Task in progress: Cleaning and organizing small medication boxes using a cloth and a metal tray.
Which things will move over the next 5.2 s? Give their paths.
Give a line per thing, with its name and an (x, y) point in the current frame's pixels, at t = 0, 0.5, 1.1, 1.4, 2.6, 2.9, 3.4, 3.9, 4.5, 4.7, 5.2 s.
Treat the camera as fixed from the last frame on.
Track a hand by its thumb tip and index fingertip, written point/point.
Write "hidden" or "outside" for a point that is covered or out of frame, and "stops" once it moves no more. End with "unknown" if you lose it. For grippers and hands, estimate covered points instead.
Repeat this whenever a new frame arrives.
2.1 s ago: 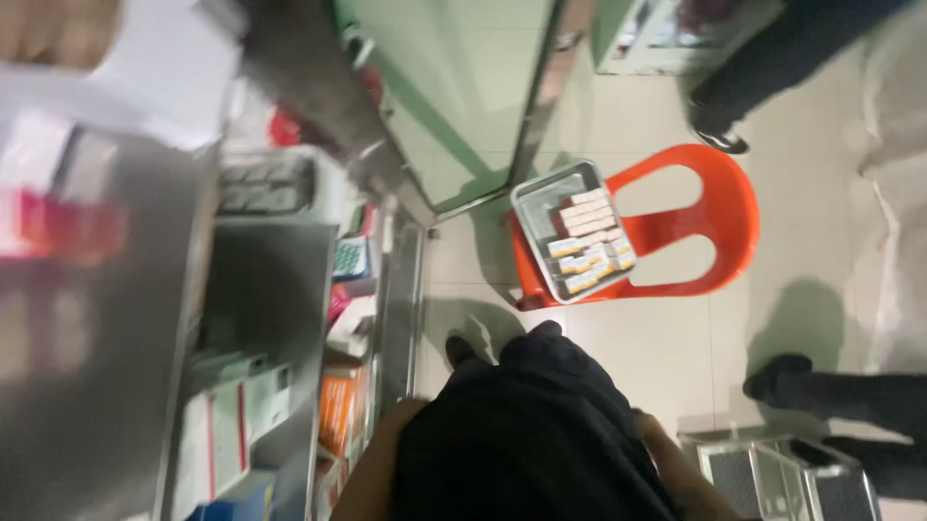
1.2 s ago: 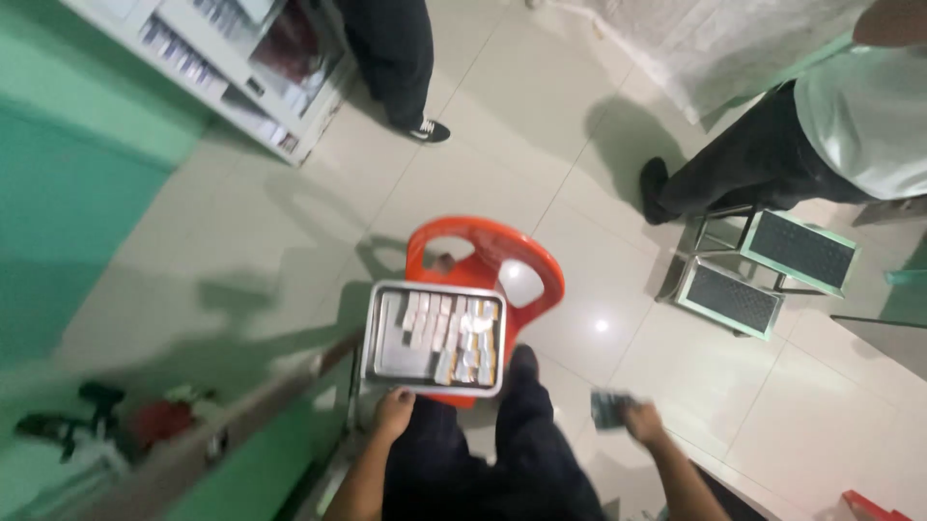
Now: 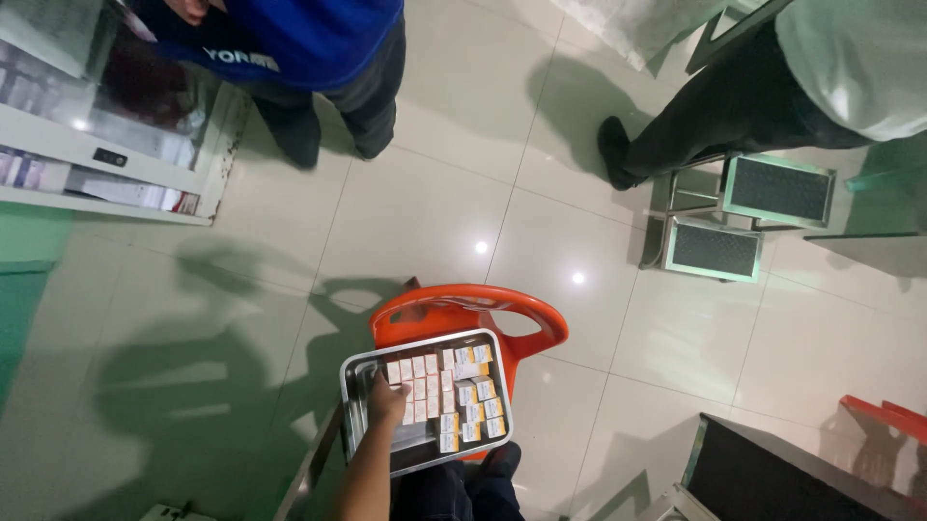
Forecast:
gray plaid cloth: hidden hidden hidden (649, 489) outside outside outside outside outside outside outside
orange and white medication box: (395, 388) (427, 479) outside outside outside outside outside outside outside outside outside
left hand: (411, 388)/(391, 374) (417, 428)/(411, 412) (448, 467)/(445, 446) (511, 448)/(504, 422) outside outside outside outside outside outside outside

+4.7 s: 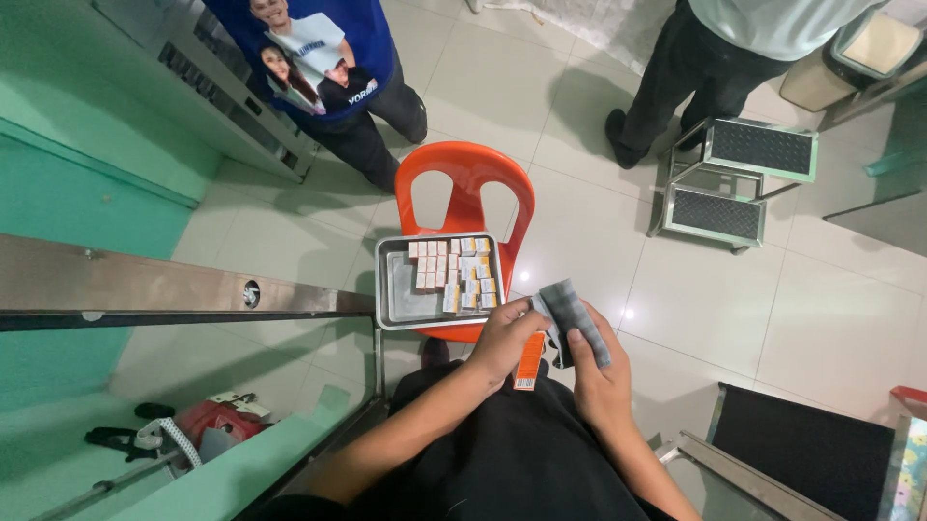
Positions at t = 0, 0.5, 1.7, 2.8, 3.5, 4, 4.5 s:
gray plaid cloth: (574, 323) (576, 325) (558, 323) (557, 368) (561, 358) (554, 368) (554, 368)
orange and white medication box: (529, 360) (530, 359) (520, 357) (534, 314) (522, 336) (534, 324) (540, 320)
left hand: (541, 319)/(557, 316) (545, 316)/(547, 319) (532, 315)/(542, 310) (521, 309)/(537, 299) (526, 315)/(544, 311) (525, 313)/(543, 312) (525, 313)/(537, 313)
right hand: (573, 339)/(573, 305) (573, 330)/(576, 297) (530, 368)/(551, 303) (551, 382)/(546, 349) (556, 373)/(551, 342) (551, 380)/(545, 350) (544, 381)/(544, 352)

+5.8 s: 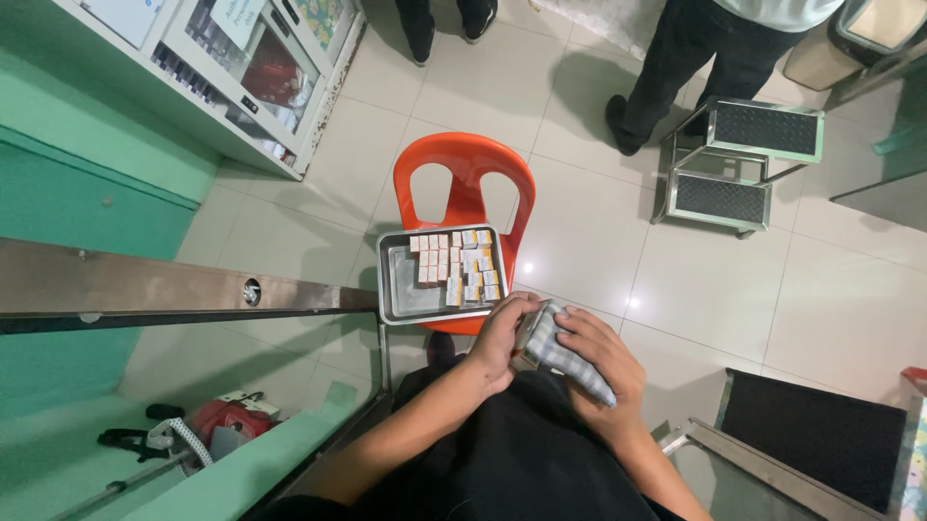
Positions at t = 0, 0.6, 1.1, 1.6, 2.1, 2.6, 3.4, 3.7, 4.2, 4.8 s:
orange and white medication box: (530, 327) (531, 326) (544, 314) (547, 310) (554, 308) (537, 321) (531, 324) (531, 318) (542, 308) (541, 310)
left hand: (527, 307)/(540, 307) (531, 307)/(539, 306) (528, 306)/(539, 309) (533, 307)/(548, 312) (533, 310)/(556, 297) (532, 303)/(568, 300) (518, 293)/(561, 287) (511, 291)/(557, 288) (530, 305)/(552, 294) (521, 300)/(556, 293)
right hand: (559, 367)/(557, 337) (555, 373)/(554, 341) (550, 374)/(550, 347) (550, 371)/(550, 344) (563, 366)/(561, 336) (559, 364)/(559, 335) (572, 342)/(565, 329) (572, 342)/(564, 331) (567, 343)/(559, 331) (553, 374)/(550, 342)

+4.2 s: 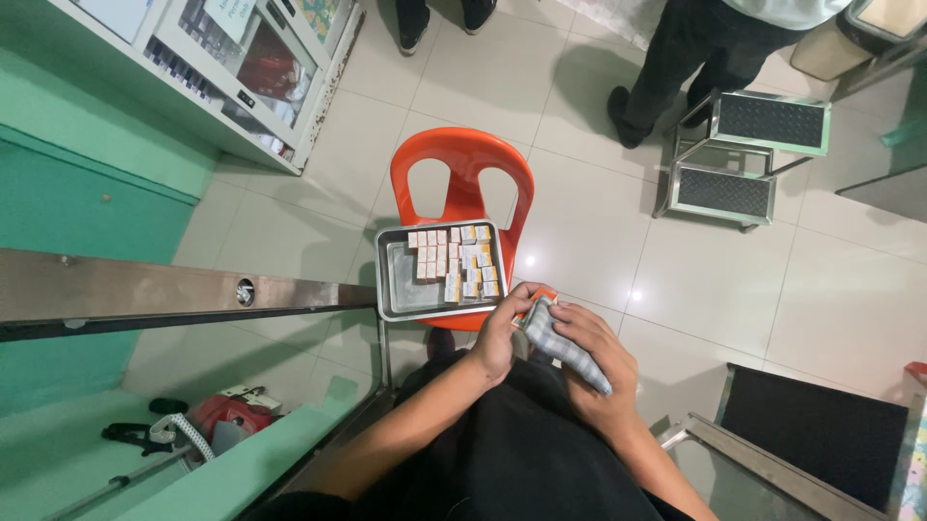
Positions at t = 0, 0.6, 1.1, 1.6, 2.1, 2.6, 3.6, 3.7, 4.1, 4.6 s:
gray plaid cloth: (563, 347) (552, 360) (550, 350) (552, 351) (552, 350) (550, 360) (556, 356) stops
right hand: (561, 340)/(553, 327) (547, 371)/(543, 338) (550, 348)/(547, 328) (552, 344)/(546, 328) (552, 343)/(546, 327) (551, 367)/(541, 339) (552, 346)/(543, 335) stops

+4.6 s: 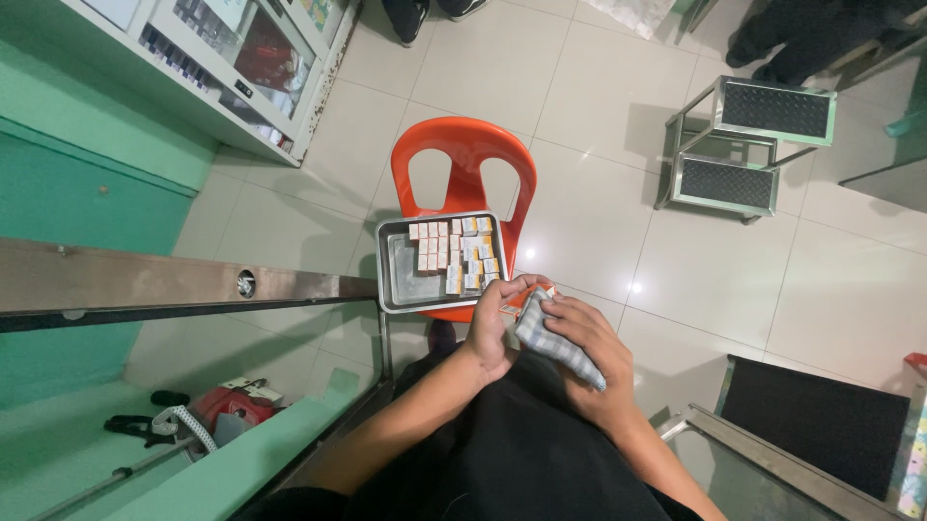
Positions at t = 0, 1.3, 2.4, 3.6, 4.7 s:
gray plaid cloth: (556, 343) (558, 339) (572, 335) (610, 332) (614, 344)
orange and white medication box: (530, 300) (524, 307) (525, 320) (553, 317) (554, 314)
left hand: (512, 280)/(544, 278) (505, 272)/(546, 278) (510, 274)/(553, 282) (578, 331)/(585, 287) (574, 324)/(564, 282)
right hand: (549, 332)/(543, 321) (558, 333)/(549, 317) (573, 326)/(564, 311) (602, 319)/(601, 311) (596, 338)/(597, 324)

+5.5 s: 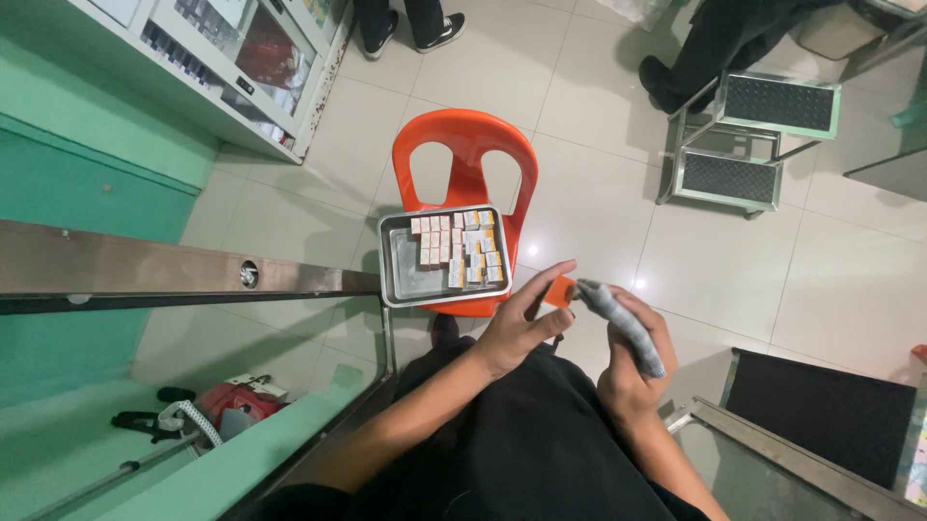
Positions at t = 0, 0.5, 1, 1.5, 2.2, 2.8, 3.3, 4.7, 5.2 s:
gray plaid cloth: (621, 324) (604, 324) (611, 325) (618, 329) (595, 324) (591, 328) (602, 333) stops
orange and white medication box: (558, 295) (560, 314) (568, 324) (555, 308) (539, 304) (541, 303) (546, 297) (559, 311) (554, 315)
left hand: (575, 315)/(573, 263) (571, 315)/(578, 296) (574, 335)/(575, 283) (565, 313)/(557, 260) (540, 310)/(536, 258) (544, 307)/(541, 260) (554, 307)/(546, 262) (572, 325)/(571, 278) (573, 321)/(578, 286)
right hand: (613, 319)/(616, 299) (594, 320)/(596, 300) (603, 331)/(605, 300) (608, 336)/(613, 306) (588, 336)/(585, 299) (577, 337)/(578, 302) (590, 346)/(590, 308) (601, 327)/(608, 301) (592, 326)/(596, 299)

